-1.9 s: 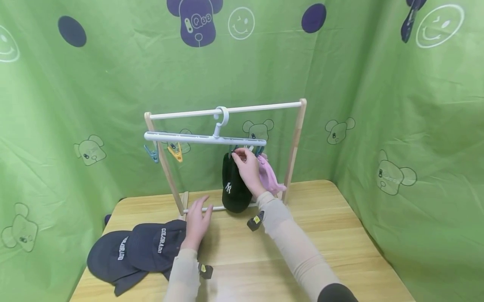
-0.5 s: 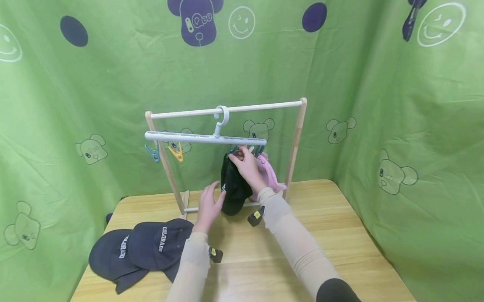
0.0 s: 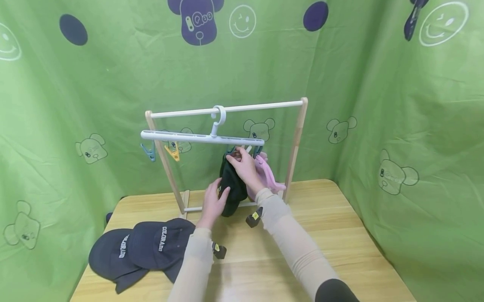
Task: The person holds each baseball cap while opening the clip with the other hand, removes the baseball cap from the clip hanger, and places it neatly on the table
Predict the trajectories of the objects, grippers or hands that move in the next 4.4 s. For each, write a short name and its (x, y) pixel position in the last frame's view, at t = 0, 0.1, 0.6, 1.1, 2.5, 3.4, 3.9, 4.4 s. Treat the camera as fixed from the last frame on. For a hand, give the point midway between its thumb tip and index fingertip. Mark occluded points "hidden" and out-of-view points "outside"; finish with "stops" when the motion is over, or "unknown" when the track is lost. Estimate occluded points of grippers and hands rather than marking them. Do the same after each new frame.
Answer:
dark green baseball cap: (234, 185) (233, 186) (234, 186) (235, 187) (224, 186) (217, 187) stops
left hand: (237, 182) (238, 181) (238, 179) (238, 180) (226, 183) (218, 181) stops
right hand: (243, 151) (243, 151) (243, 151) (240, 151) (235, 154) stops

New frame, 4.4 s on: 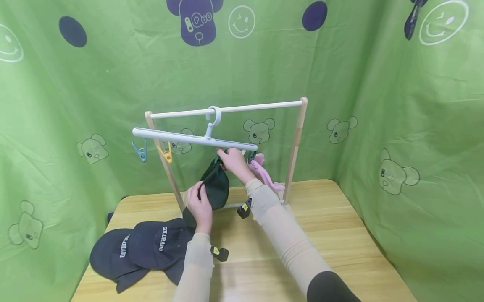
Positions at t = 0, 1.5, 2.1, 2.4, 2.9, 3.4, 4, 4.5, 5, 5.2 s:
dark green baseball cap: (215, 187) (215, 190) (213, 191) (214, 191) (213, 192) (210, 194) (207, 196) (205, 198) (203, 201) (202, 203)
left hand: (216, 182) (215, 185) (214, 186) (213, 186) (212, 187) (210, 189) (206, 192) (204, 195) (202, 197) (201, 199)

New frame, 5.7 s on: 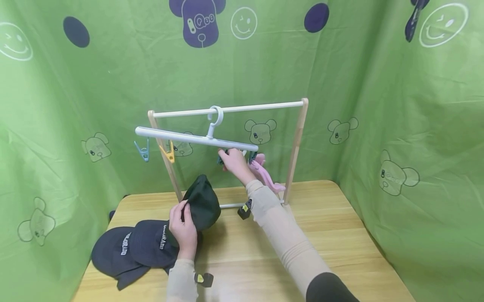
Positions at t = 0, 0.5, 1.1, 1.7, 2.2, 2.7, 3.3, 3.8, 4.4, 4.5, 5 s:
dark green baseball cap: (201, 206) (198, 209) (195, 215) (198, 218) (202, 220) (205, 222) (208, 223) (208, 226) (210, 230) stops
left hand: (200, 202) (197, 206) (195, 211) (198, 213) (201, 215) (204, 217) (209, 219) (212, 222) (217, 225) (218, 226) (221, 228)

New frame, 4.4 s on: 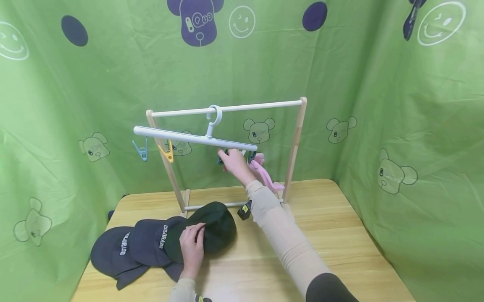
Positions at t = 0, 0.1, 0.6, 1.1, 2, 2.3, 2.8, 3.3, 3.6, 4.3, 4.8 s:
left hand: (217, 224) (217, 225) (220, 227) (221, 229) (224, 231) (224, 232) (225, 233) (226, 234) (226, 233) (224, 230) (224, 224)

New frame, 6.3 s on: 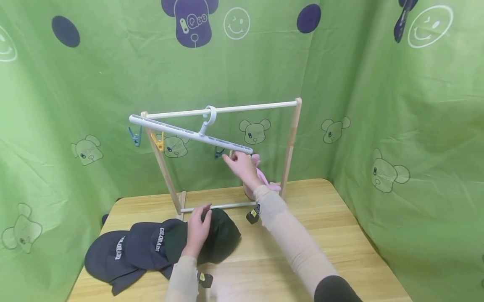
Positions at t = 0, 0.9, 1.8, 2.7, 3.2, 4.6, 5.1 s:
pink baseball cap: (259, 178) (259, 178) (259, 178) (259, 178) (249, 180) (244, 188) (242, 187)
left hand: (223, 206) (234, 198) (240, 195) (245, 196) (245, 196) (251, 191) (249, 187)
right hand: (239, 159) (256, 161) (259, 159) (257, 160) (257, 157) (254, 158) (252, 159)

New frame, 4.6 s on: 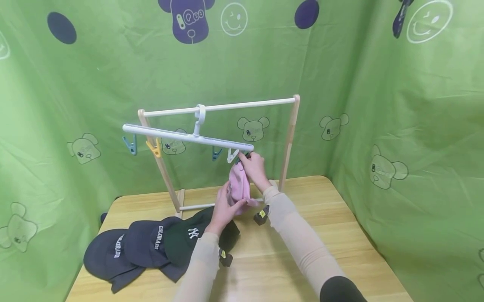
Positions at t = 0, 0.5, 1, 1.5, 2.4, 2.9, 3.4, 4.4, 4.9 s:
pink baseball cap: (240, 185) (238, 185) (237, 186) (235, 187) (231, 186) stops
left hand: (250, 189) (248, 185) (246, 185) (245, 182) (241, 181) (236, 180) stops

